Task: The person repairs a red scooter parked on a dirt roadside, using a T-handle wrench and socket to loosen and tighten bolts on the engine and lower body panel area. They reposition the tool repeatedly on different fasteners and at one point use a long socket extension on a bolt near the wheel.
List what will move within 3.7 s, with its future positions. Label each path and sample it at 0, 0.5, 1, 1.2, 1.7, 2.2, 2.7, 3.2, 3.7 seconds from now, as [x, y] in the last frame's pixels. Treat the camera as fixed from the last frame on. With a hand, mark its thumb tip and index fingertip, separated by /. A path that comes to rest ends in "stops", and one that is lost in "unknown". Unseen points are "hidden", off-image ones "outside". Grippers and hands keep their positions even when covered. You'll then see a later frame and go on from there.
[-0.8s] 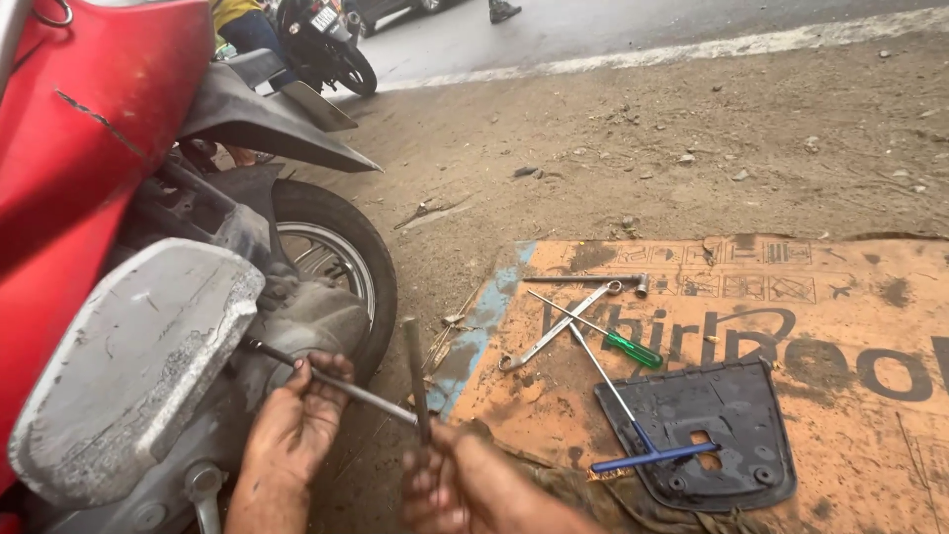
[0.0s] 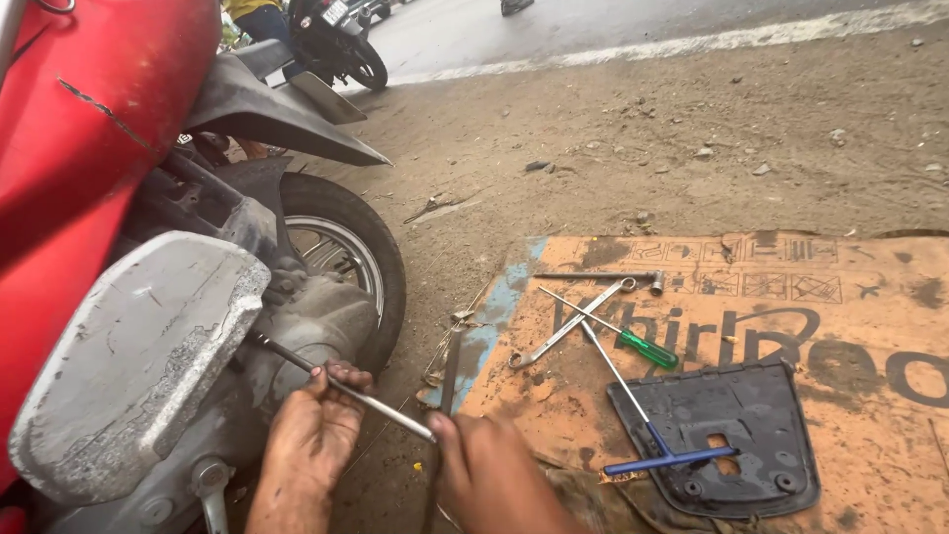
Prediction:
steel T-handle socket wrench: [374, 403] [367, 413] [375, 408] [378, 394] [361, 417] [372, 404] [380, 374] [366, 413] [373, 404]
left hand: [320, 369]/[338, 365] [312, 373]/[328, 373] [314, 371]/[334, 371] [313, 370]/[329, 369] [305, 371]/[321, 373] [310, 371]/[328, 367] [319, 354]/[333, 354] [300, 374]/[315, 371] [305, 369]/[323, 366]
right hand: [459, 401]/[458, 433] [431, 420]/[433, 473] [435, 418]/[433, 427] [444, 418]/[442, 439] [409, 453]/[433, 473] [434, 486]/[458, 482] [415, 390]/[449, 408] [434, 437]/[481, 379] [450, 430]/[441, 474]

